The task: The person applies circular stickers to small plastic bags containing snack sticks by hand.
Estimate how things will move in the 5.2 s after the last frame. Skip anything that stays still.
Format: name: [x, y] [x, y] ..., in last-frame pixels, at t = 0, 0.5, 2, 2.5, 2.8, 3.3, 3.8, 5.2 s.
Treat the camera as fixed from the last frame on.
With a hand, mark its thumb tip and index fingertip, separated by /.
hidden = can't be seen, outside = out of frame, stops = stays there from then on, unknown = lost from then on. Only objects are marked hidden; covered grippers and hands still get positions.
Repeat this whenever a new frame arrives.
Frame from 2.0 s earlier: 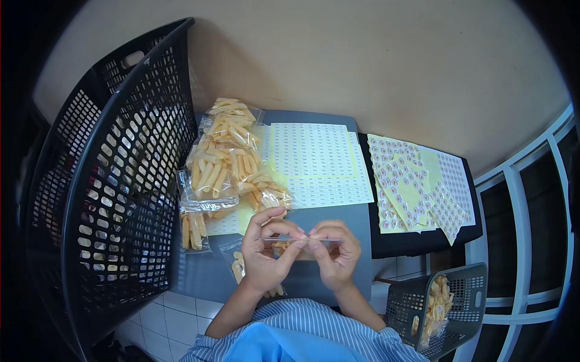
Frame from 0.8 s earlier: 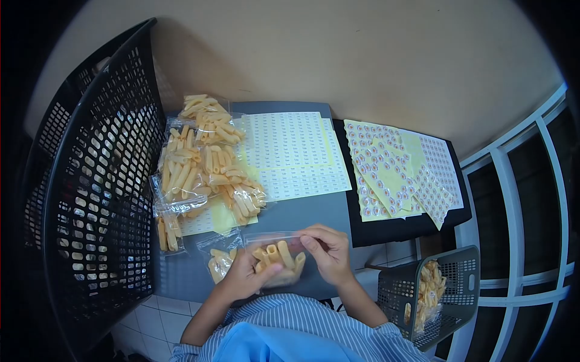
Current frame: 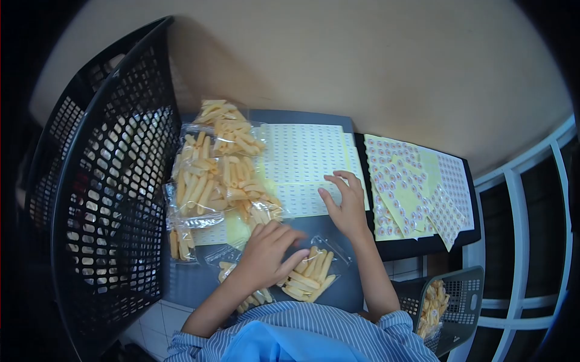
yellow sheet of small white labels: [219, 233] [219, 233] [245, 220] [266, 217] [323, 219] [327, 220] [312, 211] [305, 221]
small white label: hidden hidden hidden hidden hidden [314, 217] [317, 205] [354, 134]
pile of bagged snack sticks: [222, 174] [222, 174] [225, 164] [225, 161] [223, 160] [218, 164] stops
left hand: [299, 247]/[296, 234] [219, 249]/[207, 225] [240, 206]/[243, 189] [238, 203]/[238, 187] [251, 217]/[239, 180] [305, 221]/[308, 190] [301, 207]/[299, 183] [297, 212]/[293, 170]
right hand: [322, 192]/[328, 181] [237, 242]/[229, 236] [238, 220]/[253, 211] [300, 227]/[303, 214] [364, 240]/[369, 219] [400, 196]/[410, 180] [323, 211]/[324, 203] [330, 205]/[349, 147]

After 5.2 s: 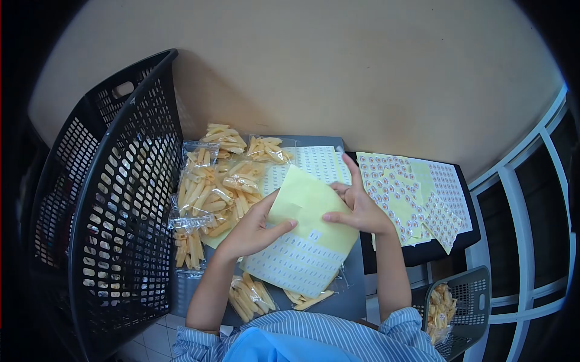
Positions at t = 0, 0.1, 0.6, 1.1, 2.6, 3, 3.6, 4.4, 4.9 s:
clear bag of snack sticks: [310, 295] [310, 295] [316, 278] [323, 260] [335, 268] [345, 284] [340, 281] [368, 295] [368, 295]
yellow sheet of small white labels: [304, 232] [307, 219] [309, 202] [312, 210] stops
yellow sheet of round stickers: [400, 203] [400, 203] [400, 203] [400, 203] [400, 203] [400, 203] [400, 206] [421, 251] [417, 254]
small white label: [341, 150] [347, 149] [380, 175] [391, 219] [321, 256] [333, 264] [324, 253] [334, 257] [334, 257]
left hand: [295, 221]/[289, 186] [289, 209]/[279, 169] [308, 305]/[304, 254] [315, 286]/[313, 240] [332, 264]/[333, 248] [330, 261]/[338, 259] [322, 256]/[319, 246] [406, 264]/[409, 257] [405, 275]/[408, 265]
right hand: [324, 214]/[338, 162] [331, 202]/[351, 157] [341, 201]/[379, 178] [353, 253]/[392, 223] [322, 259]/[334, 256] [347, 262]/[361, 257] [404, 244]/[407, 239] [405, 298]/[413, 292] [406, 297]/[412, 295]

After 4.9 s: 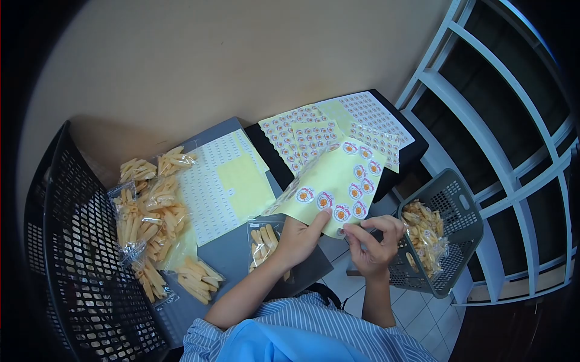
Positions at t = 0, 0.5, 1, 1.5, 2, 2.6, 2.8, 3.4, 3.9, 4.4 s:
clear bag of snack sticks: [265, 246] [265, 246] [265, 246] [266, 247] [260, 242] [250, 252] [249, 252] [248, 251] stops
yellow sheet of round stickers: [331, 184] [309, 181] [311, 164] [317, 154] [309, 156] stops
round printed sticker: [343, 232] [341, 240] [385, 162] [361, 160] [286, 220] [265, 244] [263, 246] [262, 245] stops
left hand: [328, 210]/[330, 200] [310, 202]/[311, 193] [304, 219]/[299, 199] [272, 269]/[233, 237] [265, 259]/[255, 230] [266, 260]/[254, 231] [266, 260]/[255, 231] [265, 261]/[253, 230] [264, 258]/[248, 229] [254, 247]/[250, 233]
right hand: [347, 233]/[347, 228] [344, 248]/[345, 248] [342, 186]/[388, 168] [335, 174]/[364, 161] [289, 217]/[288, 212] [267, 243]/[270, 238] [266, 243]/[266, 239] [265, 243]/[267, 239] [261, 244]/[262, 235] [260, 248]/[278, 203]

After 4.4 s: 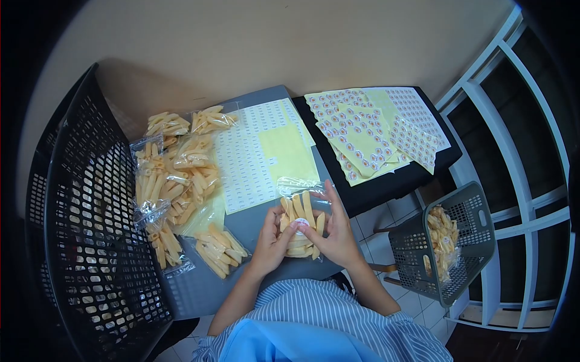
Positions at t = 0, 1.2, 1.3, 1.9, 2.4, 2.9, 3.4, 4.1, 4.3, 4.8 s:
clear bag of snack sticks: [301, 224] [447, 253] [448, 252] hidden hidden hidden hidden hidden hidden hidden
clear bag of snack sticks: [220, 249] [220, 249] [220, 249] [257, 236] [276, 239] [274, 234] [273, 240] [271, 239] [273, 236] [277, 235]
left hand: [294, 224]/[291, 208] [210, 259]/[186, 244] [216, 257]/[187, 247] [267, 255]/[215, 230] [260, 220]/[244, 205] [259, 217]/[235, 196] [263, 220]/[219, 186] [260, 220]/[218, 191] [260, 217]/[219, 189] [264, 213]/[219, 184]
right hand: [302, 226]/[329, 181] [448, 264]/[453, 268] [452, 262]/[455, 268] [268, 221]/[264, 201] [271, 215]/[269, 209] [270, 214]/[270, 209] [269, 219]/[271, 215] [273, 213]/[273, 208] [282, 208]/[280, 205] [283, 203]/[282, 200]

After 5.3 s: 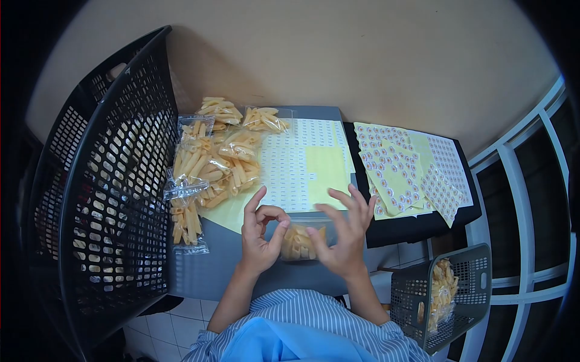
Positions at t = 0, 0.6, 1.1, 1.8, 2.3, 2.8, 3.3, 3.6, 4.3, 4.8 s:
clear bag of snack sticks: [300, 239] [309, 249] [315, 249] [311, 254] [311, 254] [311, 254] [311, 254] [311, 254] [312, 256] [330, 243]
small white label: [313, 176] [313, 176] [313, 176] [313, 176] hidden hidden hidden [316, 169] [328, 231] [359, 232]
left hand: [286, 222]/[261, 187] [300, 226]/[277, 186] [299, 223]/[278, 185] [303, 203]/[293, 175] unknown
right hand: [318, 222]/[323, 215] [311, 227]/[315, 228] [316, 224]/[325, 226] [308, 182]/[324, 164] [310, 181]/[317, 170] [313, 179]/[318, 170] [312, 179]/[316, 170] [314, 177]/[316, 172] [331, 228]/[355, 202] [362, 232]/[390, 213]

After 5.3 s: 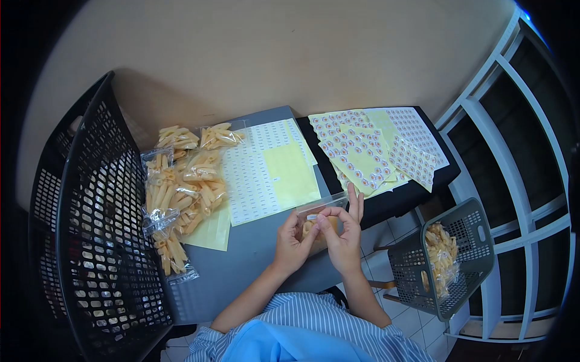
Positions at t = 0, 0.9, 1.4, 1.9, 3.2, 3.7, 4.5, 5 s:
clear bag of snack sticks: [318, 226] [321, 233] [306, 246] stops
yellow sheet of round stickers: [356, 158] [356, 158] [358, 157] [358, 157] [318, 175] [324, 181] [317, 172] [332, 187]
round printed sticker: hidden hidden hidden hidden [301, 215] [319, 219] [335, 224] [398, 173]
left hand: [319, 225]/[316, 206] [311, 224]/[319, 211] [294, 215]/[302, 216] [309, 215]/[297, 189] [309, 197]/[319, 194] [322, 203]/[325, 200] [322, 185]/[323, 182] [325, 200]/[319, 193]
right hand: [317, 219]/[320, 217] [316, 217]/[333, 208] [367, 192]/[381, 186] [353, 175]/[355, 164] [329, 220]/[318, 208] [327, 224]/[326, 220] [344, 229]/[346, 226] [371, 193]/[400, 174]

